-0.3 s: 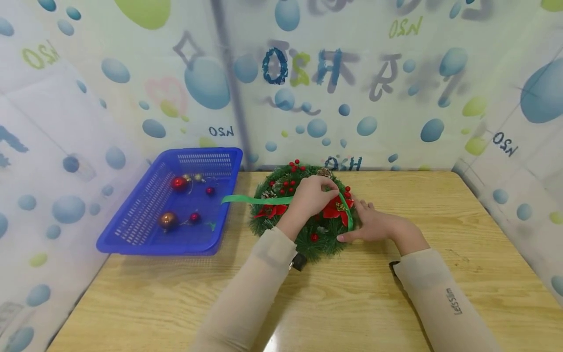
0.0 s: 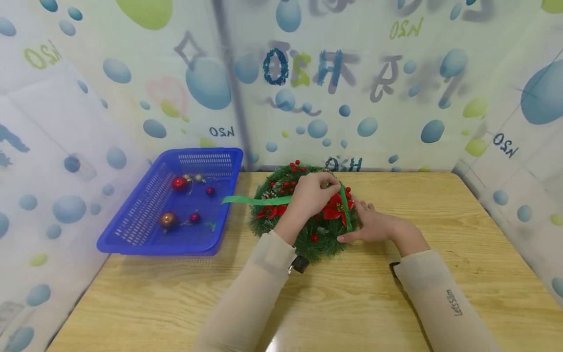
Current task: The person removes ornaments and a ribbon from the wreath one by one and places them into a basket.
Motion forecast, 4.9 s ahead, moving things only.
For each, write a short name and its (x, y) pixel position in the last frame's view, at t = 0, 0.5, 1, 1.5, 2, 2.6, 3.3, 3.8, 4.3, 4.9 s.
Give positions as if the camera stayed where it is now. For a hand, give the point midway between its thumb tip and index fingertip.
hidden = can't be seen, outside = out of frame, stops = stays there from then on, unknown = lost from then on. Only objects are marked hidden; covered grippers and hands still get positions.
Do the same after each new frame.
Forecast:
green ribbon: (341, 191) (339, 185) (312, 175) (268, 165) (187, 168) (159, 186) (184, 192) stops
left hand: (336, 186) (331, 179) (301, 167) (253, 158) (163, 156) (130, 172) (164, 182) (165, 180) stops

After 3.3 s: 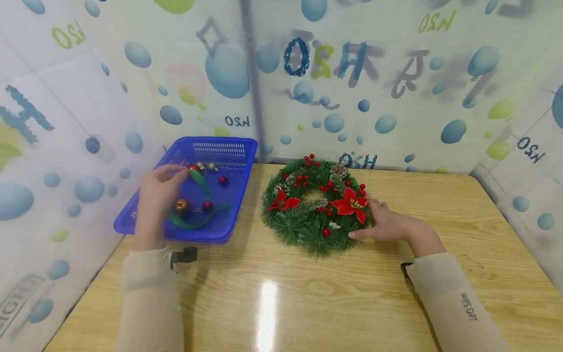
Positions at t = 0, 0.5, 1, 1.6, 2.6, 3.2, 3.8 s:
left hand: (180, 169) (181, 167) (179, 165) (179, 164) (228, 165) (284, 195) (278, 204)

